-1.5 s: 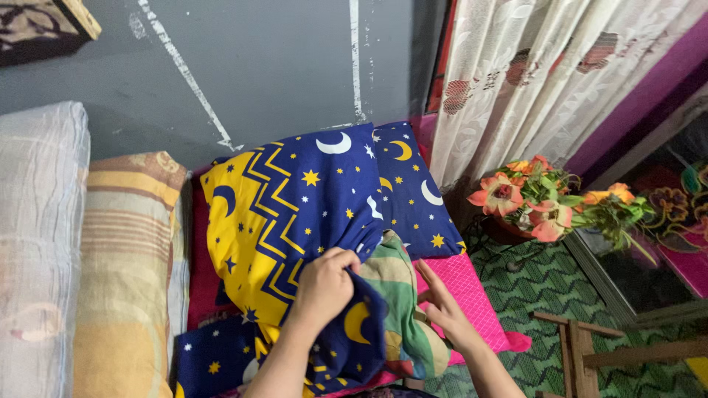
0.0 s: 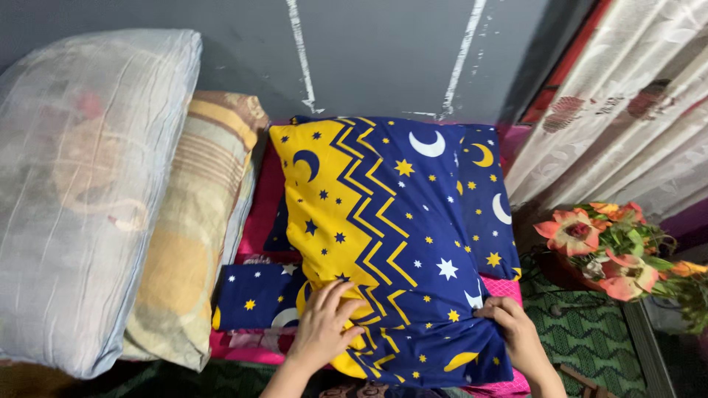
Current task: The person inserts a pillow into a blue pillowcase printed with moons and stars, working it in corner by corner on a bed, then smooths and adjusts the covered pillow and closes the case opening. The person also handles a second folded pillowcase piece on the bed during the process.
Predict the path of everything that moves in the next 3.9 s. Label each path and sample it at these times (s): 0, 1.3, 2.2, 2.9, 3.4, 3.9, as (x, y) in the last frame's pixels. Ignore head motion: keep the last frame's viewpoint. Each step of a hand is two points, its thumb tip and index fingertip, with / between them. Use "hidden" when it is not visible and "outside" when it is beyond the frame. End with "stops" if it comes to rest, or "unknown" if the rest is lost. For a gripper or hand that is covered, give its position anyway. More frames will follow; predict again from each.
blue and yellow moon-and-star pillowcase: (382, 243) (370, 244) (372, 239) (499, 127) (374, 290) (378, 261)
green cartoon-print pillow: hidden (488, 311) (474, 298) (464, 243) (407, 164) (391, 152)
left hand: (360, 328)/(358, 304) (332, 339)/(326, 338) (340, 339)/(349, 310) (309, 103)/(291, 92) (354, 70)/(346, 45) (331, 107)/(327, 93)
right hand: (491, 329)/(480, 312) (390, 289)/(410, 241) (459, 339)/(465, 287) (652, 172)/(668, 118) (542, 101)/(524, 97) (463, 131)/(474, 105)

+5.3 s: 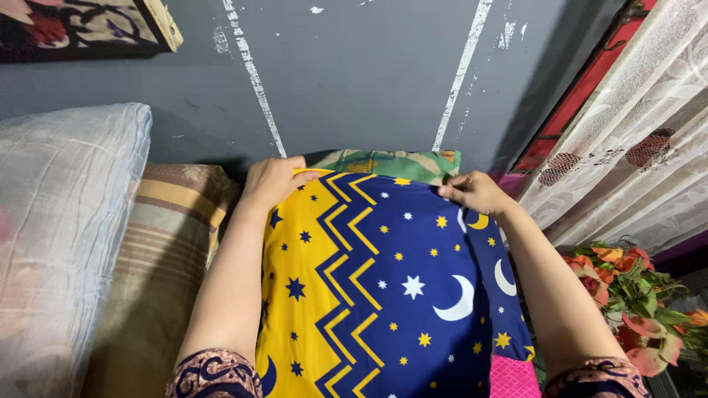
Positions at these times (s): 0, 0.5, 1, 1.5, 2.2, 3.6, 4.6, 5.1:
blue and yellow moon-and-star pillowcase: (374, 287) (375, 281) (371, 277) (374, 280) (374, 284) (361, 251) (358, 232) (347, 226)
green cartoon-print pillow: (382, 166) (378, 164) (373, 166) (376, 167) (377, 175) (483, 343) (444, 324) (435, 310)
left hand: (317, 174)/(298, 177) (306, 172)/(286, 183) (290, 172)/(276, 190) (365, 197)/(357, 166) (308, 201)/(282, 180) (442, 247)/(455, 233) (331, 358)/(325, 339) outside/(348, 371)
right hand: (437, 193)/(447, 199) (444, 155)/(452, 174) (446, 160)/(446, 155) (386, 208)/(386, 175) (432, 200)/(464, 179) outside/(362, 361) (453, 341)/(440, 328) (449, 305)/(426, 289)

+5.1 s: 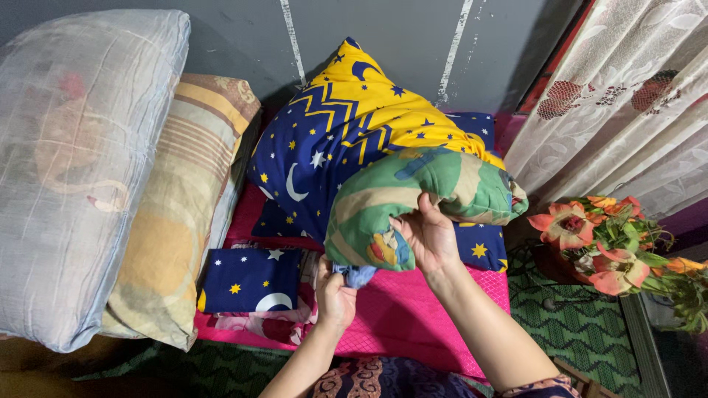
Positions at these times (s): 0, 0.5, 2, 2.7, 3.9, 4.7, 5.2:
blue and yellow moon-and-star pillowcase: (348, 127) (357, 133) (357, 150) (359, 141) (364, 169) (360, 176) (368, 184)
green cartoon-print pillow: (415, 199) (420, 208) (437, 223) (405, 212) (394, 239) (383, 247) (438, 241)
left hand: (347, 275)/(341, 255) (346, 285)/(334, 242) (386, 297)/(385, 289) (306, 281)/(298, 274) (348, 320)/(328, 308) (334, 299)/(325, 286) (352, 273)/(345, 271)
right hand: (426, 193)/(410, 183) (413, 238)/(410, 227) (497, 254)/(504, 212) (468, 253)/(470, 217) (492, 226)/(502, 216) (441, 209)/(425, 203) (489, 232)/(492, 223)

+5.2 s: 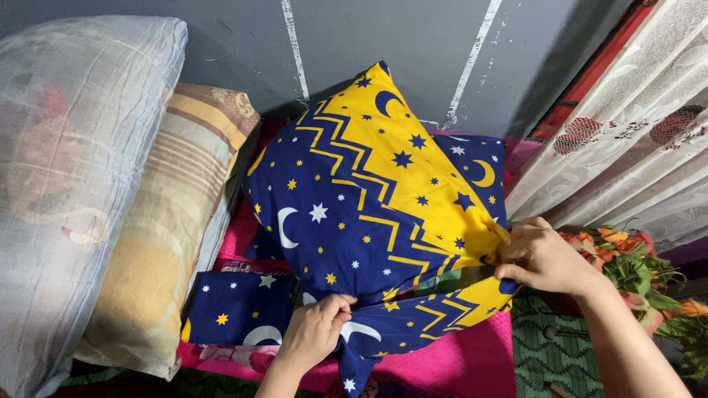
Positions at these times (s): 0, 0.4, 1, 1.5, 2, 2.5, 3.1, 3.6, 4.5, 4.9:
blue and yellow moon-and-star pillowcase: (371, 216) (375, 225) (377, 222) (375, 222) (384, 218) (374, 221) (375, 216) (382, 213) (392, 203) (390, 207)
left hand: (348, 312)/(342, 310) (342, 312)/(337, 309) (337, 298)/(336, 295) (320, 298)/(315, 298) (340, 290)/(338, 288) (324, 276)/(320, 270) (351, 218)/(327, 185) (373, 237)/(347, 198) (333, 169)/(307, 144) (333, 160)/(308, 140)
right hand: (498, 277)/(502, 267) (484, 280)/(477, 257) (473, 222)/(479, 224) (453, 215)/(459, 214) (373, 314)/(372, 277) (413, 284)/(422, 247) (385, 225)/(397, 185) (403, 199)/(412, 163) (361, 171)/(384, 135) (361, 166)/(384, 131)

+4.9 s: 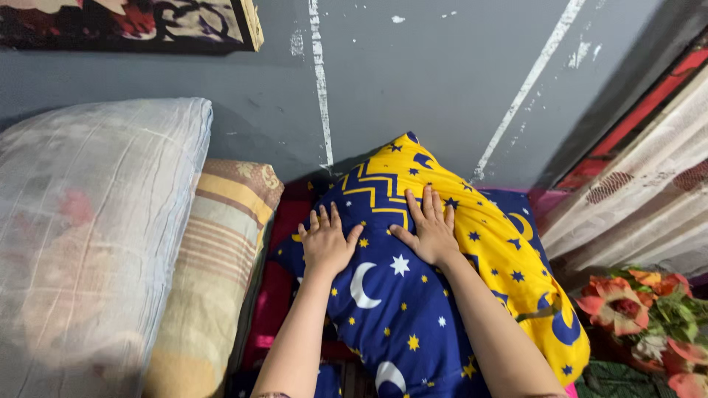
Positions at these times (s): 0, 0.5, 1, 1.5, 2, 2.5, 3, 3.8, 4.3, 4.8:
blue and yellow moon-and-star pillowcase: (426, 271) (425, 285) (427, 280) (430, 277) (431, 273) (431, 276) (422, 284) (416, 291) (429, 298) (418, 293)
left hand: (360, 225)/(330, 204) (351, 254)/(327, 226) (433, 311)/(394, 266) (456, 286)/(427, 241) (457, 278)/(431, 239) (452, 281)/(428, 241) (439, 372)/(427, 325) outside outside (507, 371)/(486, 363)
right hand: (390, 230)/(409, 191) (399, 283)/(412, 241) (423, 321)/(444, 277) (448, 294)/(471, 251) (466, 276)/(499, 242) (471, 287)/(495, 252) (460, 394)/(470, 356) (560, 365)/(551, 363) (578, 347)/(558, 332) (593, 327)/(590, 324)

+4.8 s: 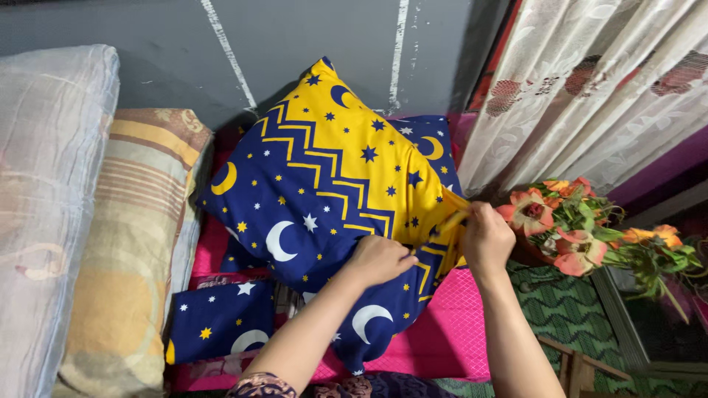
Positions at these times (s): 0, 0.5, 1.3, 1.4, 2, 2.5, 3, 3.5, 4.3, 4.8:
blue and yellow moon-and-star pillowcase: (337, 205) (348, 201) (352, 210) (354, 208) (361, 209) (356, 200) (364, 197) (370, 194) (359, 202) (363, 202)
left hand: (415, 259)/(401, 258) (363, 299)/(356, 291) (288, 262)/(275, 257) (295, 258)/(285, 256) (314, 286)/(302, 268) (292, 202)/(274, 178) (272, 165)/(267, 152) (284, 163)/(269, 149) (286, 220)/(273, 195) (262, 237)/(233, 230)
right hand: (474, 210)/(471, 208) (416, 181)/(421, 179) (454, 215)/(471, 195) (455, 216)/(476, 195) (489, 180)/(491, 169) (344, 199)/(351, 159) (307, 160)/(309, 133) (296, 155)/(302, 128) (323, 279)/(327, 236) (386, 338)/(429, 304)

